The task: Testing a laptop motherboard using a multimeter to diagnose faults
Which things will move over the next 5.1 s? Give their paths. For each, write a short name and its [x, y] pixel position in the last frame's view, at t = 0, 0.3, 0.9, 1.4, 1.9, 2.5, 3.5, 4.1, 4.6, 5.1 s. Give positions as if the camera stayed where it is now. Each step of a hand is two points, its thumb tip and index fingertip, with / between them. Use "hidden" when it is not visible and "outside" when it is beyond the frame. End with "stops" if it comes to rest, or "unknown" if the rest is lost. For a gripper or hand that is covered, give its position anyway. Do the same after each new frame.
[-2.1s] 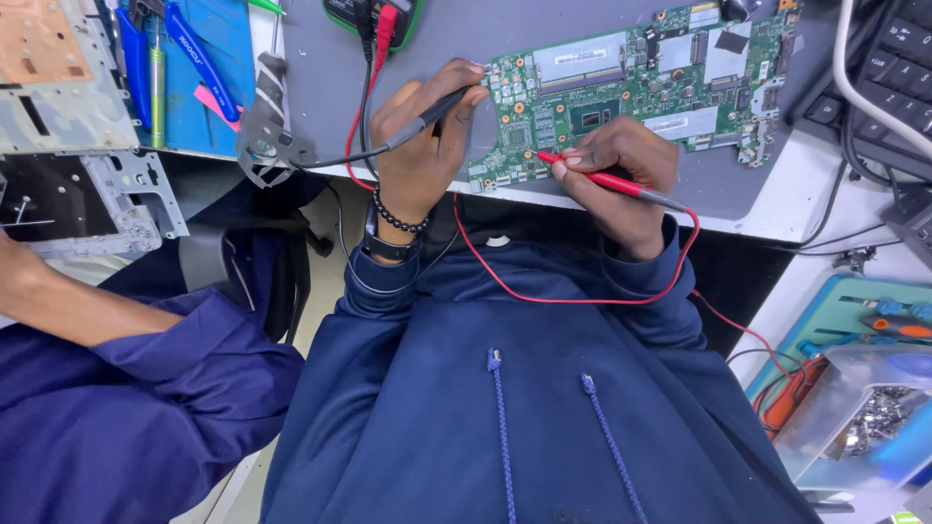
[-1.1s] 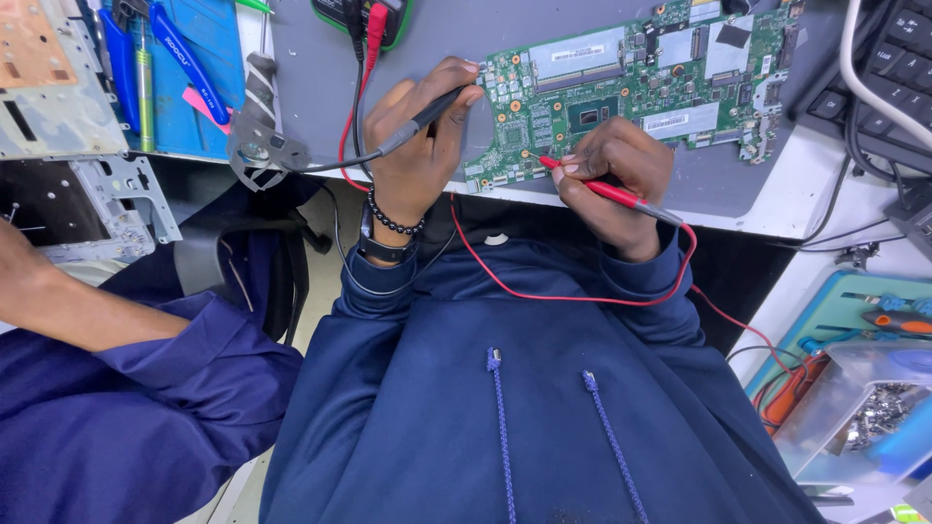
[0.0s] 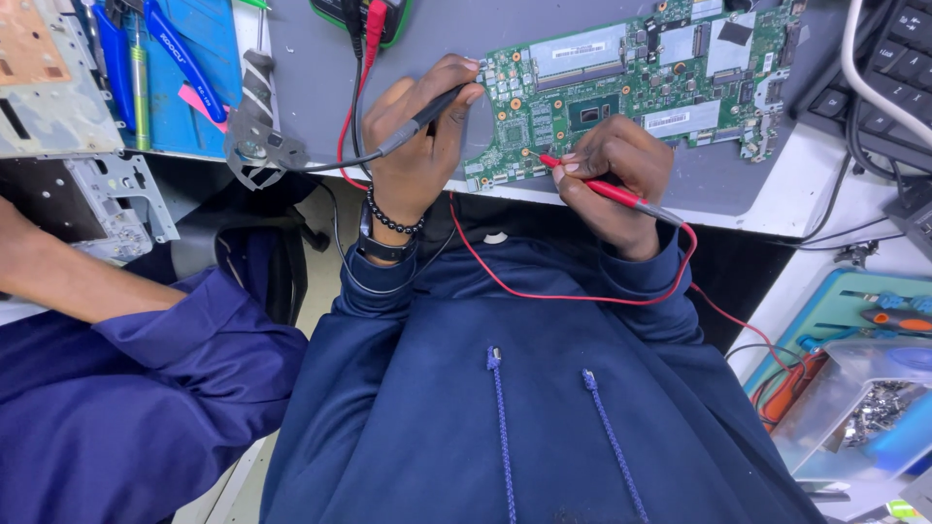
red multimeter probe: [612, 191] [612, 193] [610, 189] [583, 169] [582, 174] [581, 178] [577, 180] [586, 181] [680, 156] [627, 173]
right hand: [557, 160]/[593, 183] [557, 160]/[591, 182] [556, 151]/[583, 177] [532, 129]/[555, 151] [530, 136]/[556, 159] [530, 138]/[557, 162] [525, 148]/[551, 165] [534, 145]/[554, 161] [638, 131]/[664, 134] [591, 138]/[603, 150]

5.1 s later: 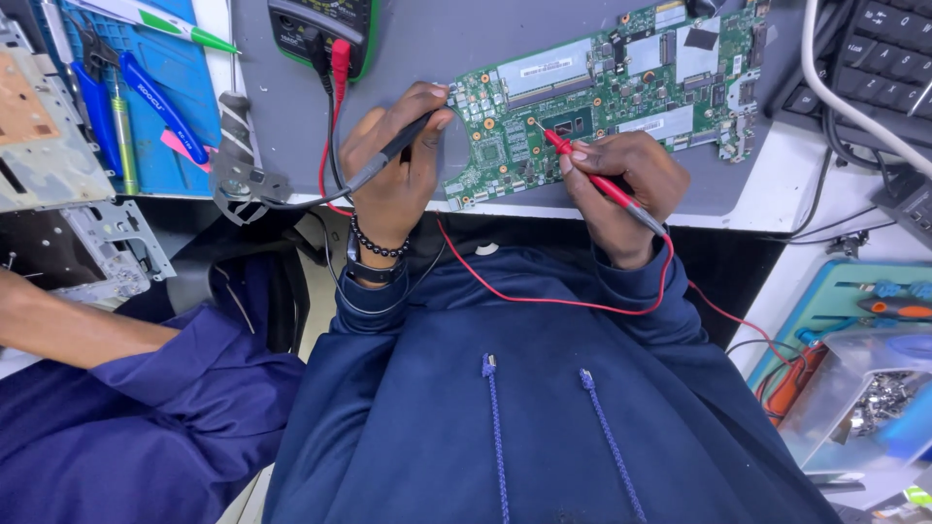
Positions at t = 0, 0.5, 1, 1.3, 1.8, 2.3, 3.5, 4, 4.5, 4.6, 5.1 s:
red multimeter probe: [604, 185] [602, 186] [601, 188] [600, 186] [601, 187] [602, 187] [614, 205] stops
right hand: [565, 153]/[578, 164] [564, 154]/[582, 170] [563, 152]/[584, 172] [562, 153]/[584, 173] [563, 154]/[587, 175] [564, 156]/[584, 172] [575, 171]/[594, 186] stops

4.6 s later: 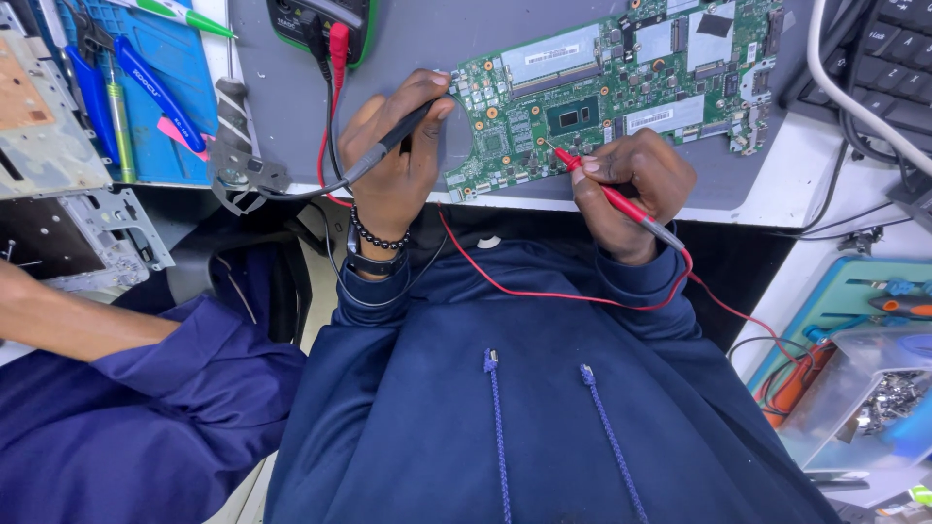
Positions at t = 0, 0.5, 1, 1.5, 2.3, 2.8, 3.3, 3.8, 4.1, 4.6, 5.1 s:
red multimeter probe: [619, 199] [617, 199] [615, 198] [617, 199] [737, 164] [671, 162] stops
right hand: [578, 162]/[602, 182] [576, 160]/[600, 182] [576, 163]/[600, 183] [579, 162]/[602, 181] [698, 133]/[710, 142] [631, 112]/[646, 119] [626, 113]/[636, 126] [629, 113]/[640, 126] [629, 113]/[640, 126] [631, 113]/[643, 125] [638, 113]/[651, 128]

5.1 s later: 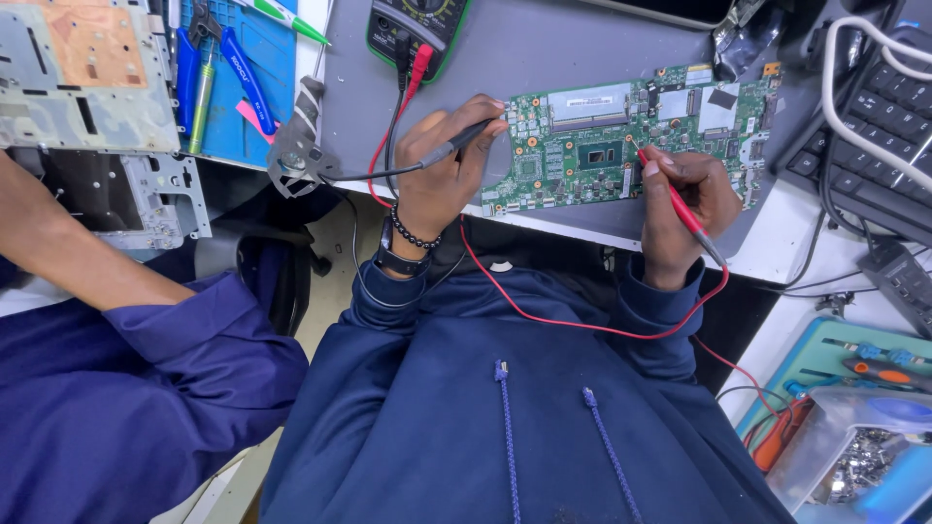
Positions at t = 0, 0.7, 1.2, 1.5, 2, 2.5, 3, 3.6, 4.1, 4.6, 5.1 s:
red multimeter probe: [677, 204] [675, 204] [667, 208] [617, 175] [597, 179] [600, 178] [600, 189] [604, 190] [585, 198] [558, 207] [556, 206]
right hand: [655, 161]/[665, 174] [651, 156]/[660, 167] [626, 165]/[646, 175] [573, 147]/[588, 149] [557, 146]/[578, 158] [562, 144]/[582, 156] [563, 152]/[584, 168] [569, 155]/[586, 172] [557, 161]/[573, 181] [550, 161]/[556, 188] [549, 162]/[555, 189]

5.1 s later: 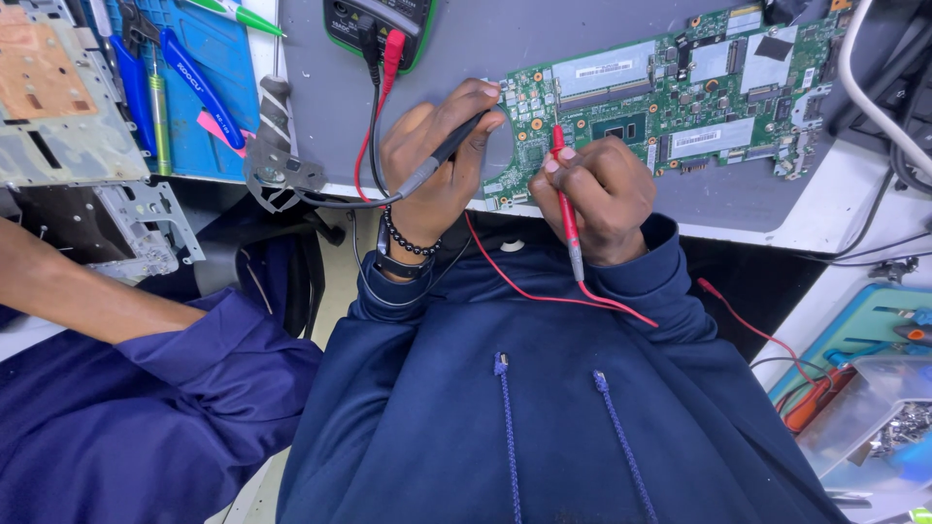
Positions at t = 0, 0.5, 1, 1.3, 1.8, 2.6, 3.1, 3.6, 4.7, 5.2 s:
red multimeter probe: [566, 202] [572, 203] [572, 203] [573, 203] [573, 202] [573, 203] [573, 204] [572, 205] [601, 195] [651, 76]
right hand: [556, 151]/[564, 182] [554, 151]/[563, 180] [552, 152]/[560, 179] [552, 151]/[561, 178] [550, 149]/[562, 176] [551, 151]/[565, 177] [550, 150]/[567, 179] [556, 151]/[567, 182] [569, 156]/[584, 157] [682, 63]/outside

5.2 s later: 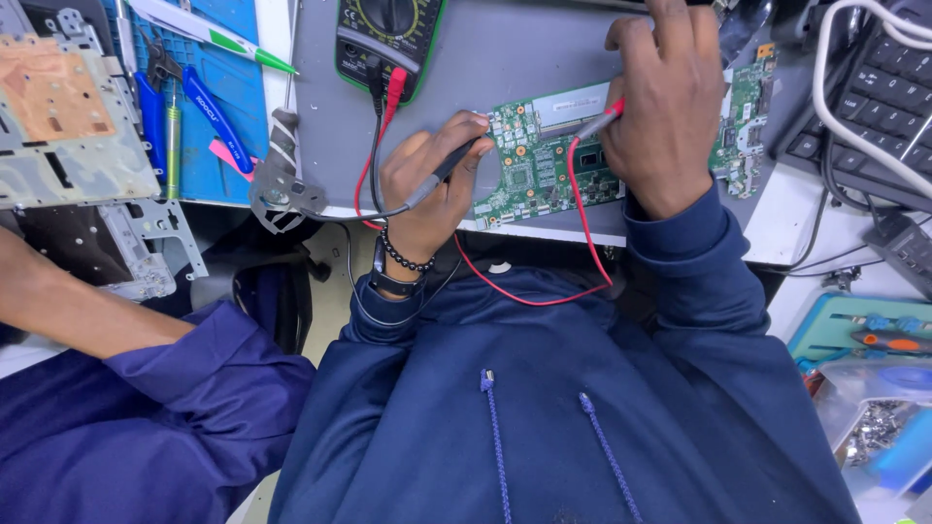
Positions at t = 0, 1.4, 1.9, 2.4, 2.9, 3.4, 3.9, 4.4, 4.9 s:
red multimeter probe: [615, 111] [598, 112] [619, 75] [620, 87] [673, 86] [678, 70] [694, 61] [705, 79] [699, 82]
black multimeter probe: [444, 169] [443, 153] [446, 154] [444, 159] [445, 159] [444, 155] [441, 150] [440, 161] [440, 164]
right hand: [639, 100]/[624, 50] [612, 70]/[600, 84] [644, 62]/[622, 32] [636, 68]/[618, 54] [695, 32]/[697, 12] [699, 16]/outside [716, 15]/[721, 3] [700, 43]/[665, 49] [701, 69]/[680, 34]

